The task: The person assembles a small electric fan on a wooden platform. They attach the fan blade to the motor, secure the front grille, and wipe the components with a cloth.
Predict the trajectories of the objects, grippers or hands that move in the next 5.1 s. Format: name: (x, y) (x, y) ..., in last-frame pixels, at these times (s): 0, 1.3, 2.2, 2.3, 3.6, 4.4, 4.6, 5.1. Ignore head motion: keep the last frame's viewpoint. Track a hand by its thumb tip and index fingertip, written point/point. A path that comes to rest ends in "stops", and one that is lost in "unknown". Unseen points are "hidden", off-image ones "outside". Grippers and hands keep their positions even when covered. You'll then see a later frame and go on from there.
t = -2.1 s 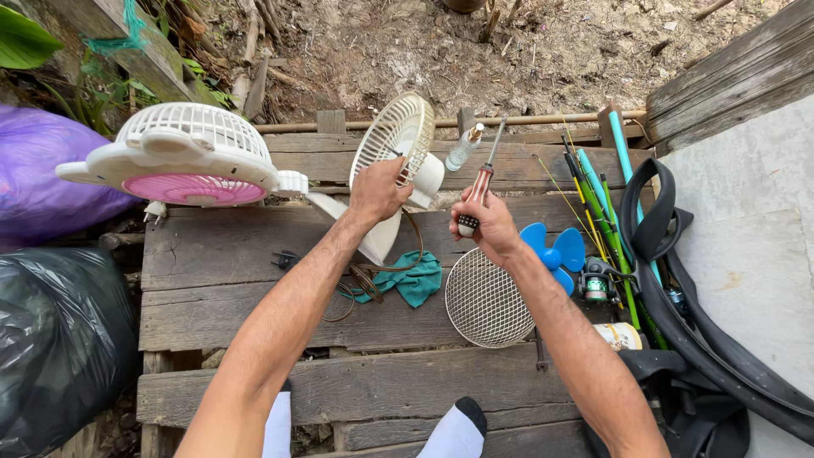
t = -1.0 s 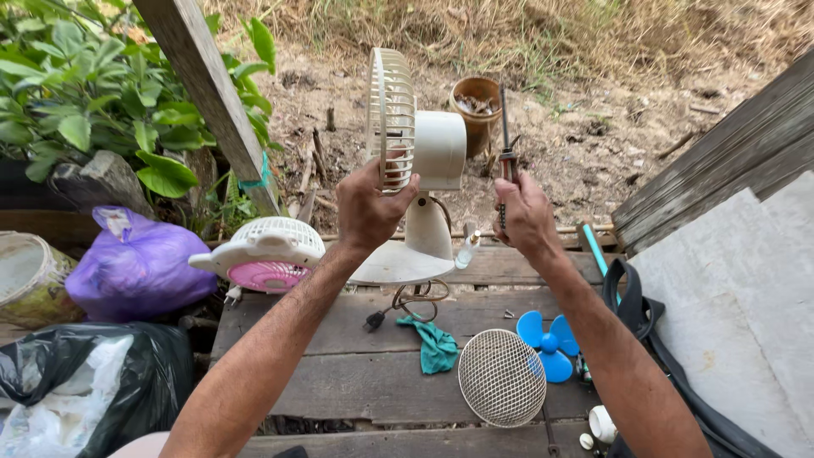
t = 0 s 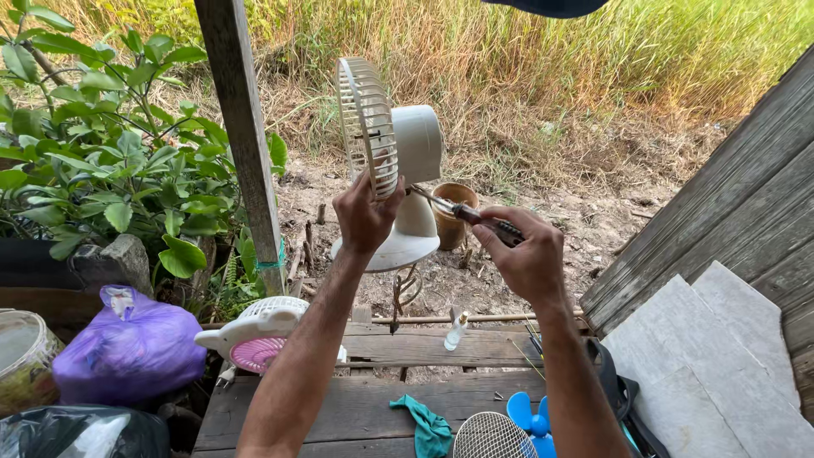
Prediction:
white desk fan body: (393, 163) (392, 154) (381, 156) (383, 156) (383, 147) (400, 149) (398, 148) (397, 156)
screwdriver with flag-patterned handle: (467, 214) (446, 206) (421, 207) (427, 210) (465, 291) (467, 279) (497, 275) (495, 206)
left hand: (400, 179)/(388, 159) (403, 171)/(389, 148) (396, 177)/(384, 157) (397, 177)/(388, 162) (388, 161)/(371, 147) (405, 169)/(391, 152) (402, 168)/(387, 148) (404, 172)/(393, 161)
right hand: (479, 231)/(484, 217) (452, 224)/(457, 213) (423, 226)/(435, 209) (424, 226)/(443, 208) (429, 223)/(436, 220) (440, 226)/(448, 208) (467, 213)/(478, 201) (511, 203)/(559, 190)

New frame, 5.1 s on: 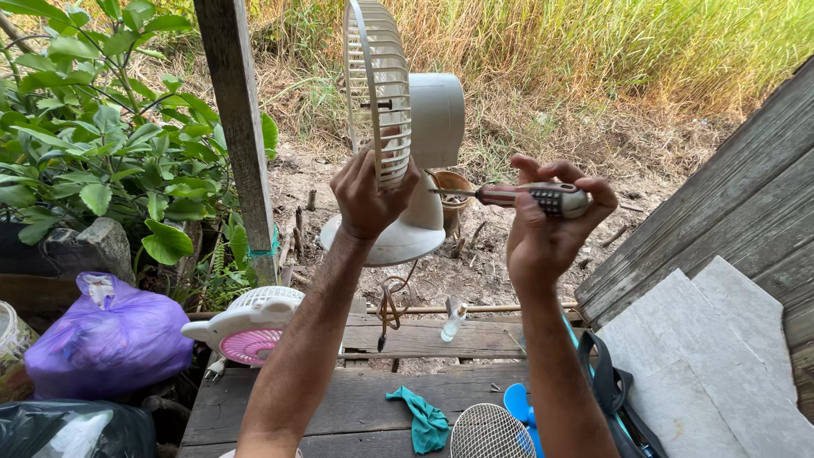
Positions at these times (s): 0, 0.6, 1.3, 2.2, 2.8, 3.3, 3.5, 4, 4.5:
white desk fan body: (401, 140) (406, 146) (381, 138) (376, 137) (380, 139) (374, 142) (376, 137) (373, 142) (384, 134)
screwdriver with flag-patterned handle: (509, 196) (485, 194) (446, 195) (425, 193) (438, 201) (414, 203) (421, 210) stops
left hand: (408, 158)/(397, 145) (415, 161)/(403, 144) (388, 149)/(375, 137) (389, 154)/(372, 138) (394, 162)/(380, 151) (394, 165)/(378, 154) (396, 167)/(381, 159) (392, 161)/(377, 150) (402, 164)/(386, 154)
right hand: (525, 193)/(578, 180) (487, 194)/(534, 182) (435, 214)/(459, 193) (430, 219)/(429, 192) (429, 208)/(460, 205) (410, 228)/(419, 213) (415, 220)/(431, 203) (419, 218)/(435, 199) (418, 225)/(434, 202)

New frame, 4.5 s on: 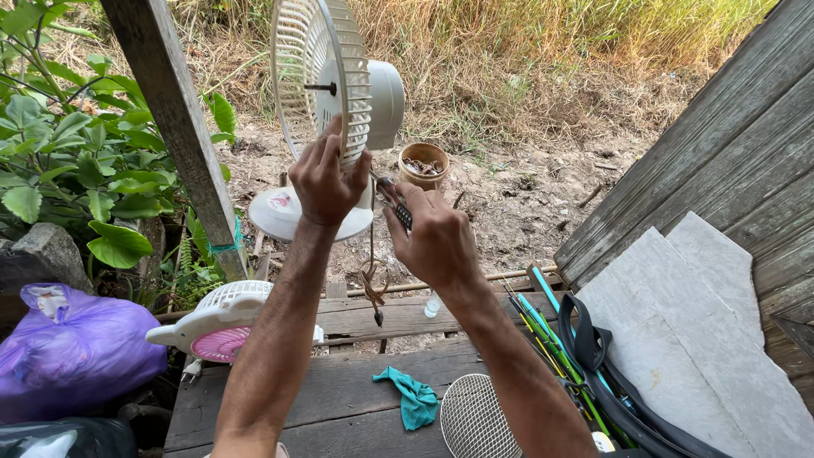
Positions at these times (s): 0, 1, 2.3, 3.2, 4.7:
white desk fan body: (343, 114) (360, 126) (386, 278) (371, 326) (369, 319)
screwdriver with flag-patterned handle: (392, 197) (438, 191) (498, 294) (463, 315) (429, 323)
left hand: (365, 145)/(348, 136) (382, 150)/(369, 144) (403, 297)/(393, 294) (401, 348)/(391, 351) (412, 339)/(407, 333)
right hand: (387, 210)/(402, 185) (436, 209)/(445, 187) (499, 289)/(497, 290) (478, 329)/(475, 313) (439, 336)/(437, 330)

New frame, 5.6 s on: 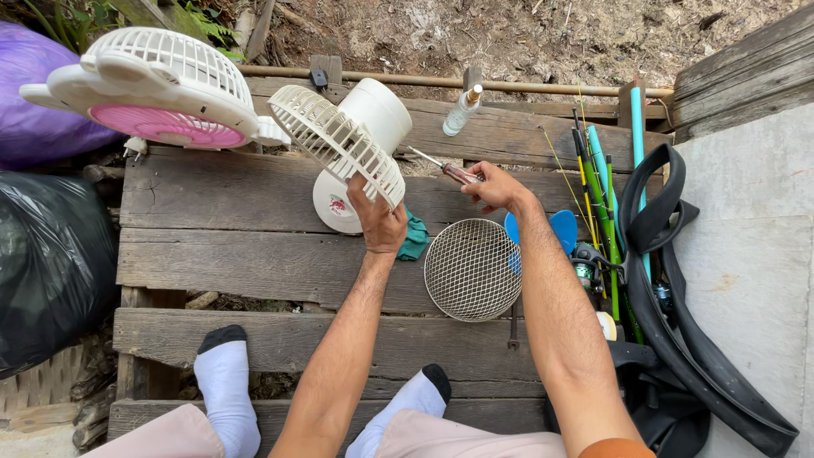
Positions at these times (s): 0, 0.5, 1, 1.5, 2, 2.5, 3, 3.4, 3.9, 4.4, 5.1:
white desk fan body: (352, 146) (348, 158) (329, 158) (345, 150) (349, 159) (360, 156) (365, 169) stops
screwdriver with flag-patterned handle: (454, 172) (447, 175) (436, 168) (441, 173) (451, 171) (452, 178) (465, 207) stops
blue three-blade fan propeller: (555, 232) (555, 232) (555, 232) (555, 232) (555, 232) (555, 232) (555, 232) (560, 247) (578, 253) (576, 249) (526, 199)
small clear spray bottle: (462, 112) (462, 112) (462, 112) (462, 112) (462, 112) (462, 112) (462, 112) (462, 112) (462, 112) (462, 112) (497, 103)
left hand: (398, 190)/(393, 171) (397, 206)/(389, 191) (388, 202)/(373, 191) (411, 185)/(407, 177) (410, 192)/(398, 189) (415, 223)/(390, 209) (465, 254)/(460, 244) (468, 263)/(465, 248) (493, 262)/(490, 236) (516, 269)/(501, 218) (469, 192)/(465, 171)
right hand: (464, 190)/(469, 174) (461, 192)/(465, 175) (448, 186)/(454, 171) (451, 188)/(459, 174) (462, 191)/(470, 174) (457, 202)/(464, 182) (521, 205)/(526, 189) (543, 216)/(549, 207) (571, 221)/(567, 214) (581, 202)/(577, 197) (468, 120)/(481, 81)

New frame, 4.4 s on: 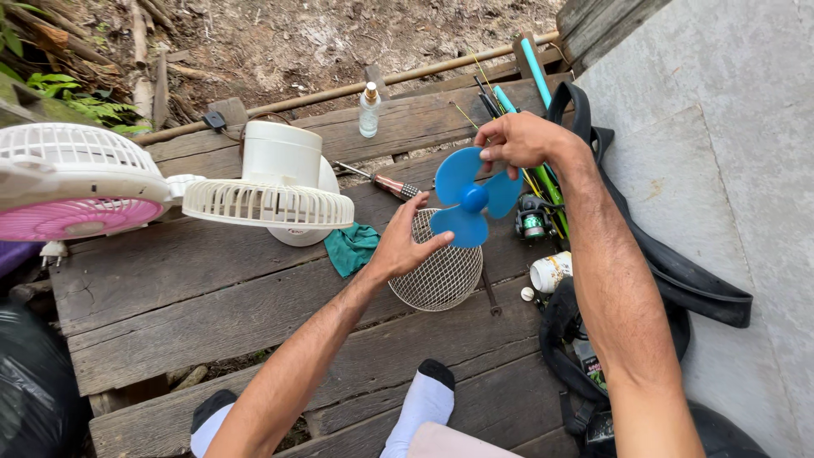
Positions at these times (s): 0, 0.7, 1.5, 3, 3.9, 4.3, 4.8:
blue three-blade fan propeller: (473, 197) (358, 164) outside hidden hidden hidden hidden
small clear spray bottle: (369, 112) (385, 93) (426, 42) outside outside outside outside
left hand: (450, 237)/(424, 196) (357, 179)/(355, 162) outside outside outside outside outside
right hand: (484, 156)/(481, 153) (366, 117)/(364, 78) outside outside outside outside outside

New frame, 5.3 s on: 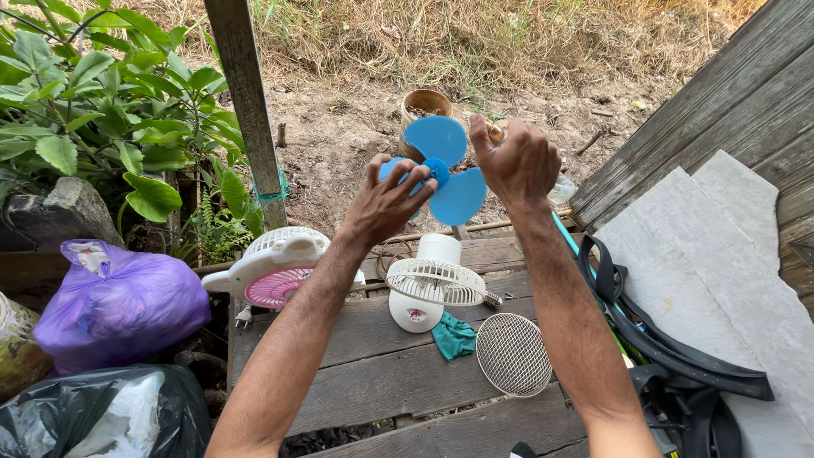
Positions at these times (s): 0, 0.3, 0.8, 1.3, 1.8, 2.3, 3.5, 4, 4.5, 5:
blue three-blade fan propeller: (434, 172) (389, 146) (379, 139) (375, 148) (388, 169) (401, 172) (510, 194) (552, 205) (598, 216) (615, 247)
small clear spray bottle: (529, 165) (498, 174) (447, 192) (434, 198) (394, 295) (379, 302) (412, 312) stops
teal cloth: (454, 336) (454, 336) (454, 336) (454, 336) (454, 336) (454, 336) (451, 323) (513, 321) (656, 193) (698, 167)
left hand: (417, 197)/(431, 182) (417, 202)/(390, 154) (400, 187)/(379, 147) (393, 180)/(375, 154) (385, 184)/(377, 169) (397, 186)/(389, 171) (501, 202)/(500, 189) (540, 217)/(533, 205) (589, 178)/(604, 187) (617, 192)/(619, 229)
right hand: (474, 121)/(502, 148) (440, 158)/(472, 172) (390, 181)/(425, 184) (421, 212)/(429, 197) (380, 317)/(380, 293) (366, 320)/(372, 298) (458, 339)/(460, 330) (522, 320)/(516, 313) (648, 203)/(653, 194) (671, 195)/(662, 159)

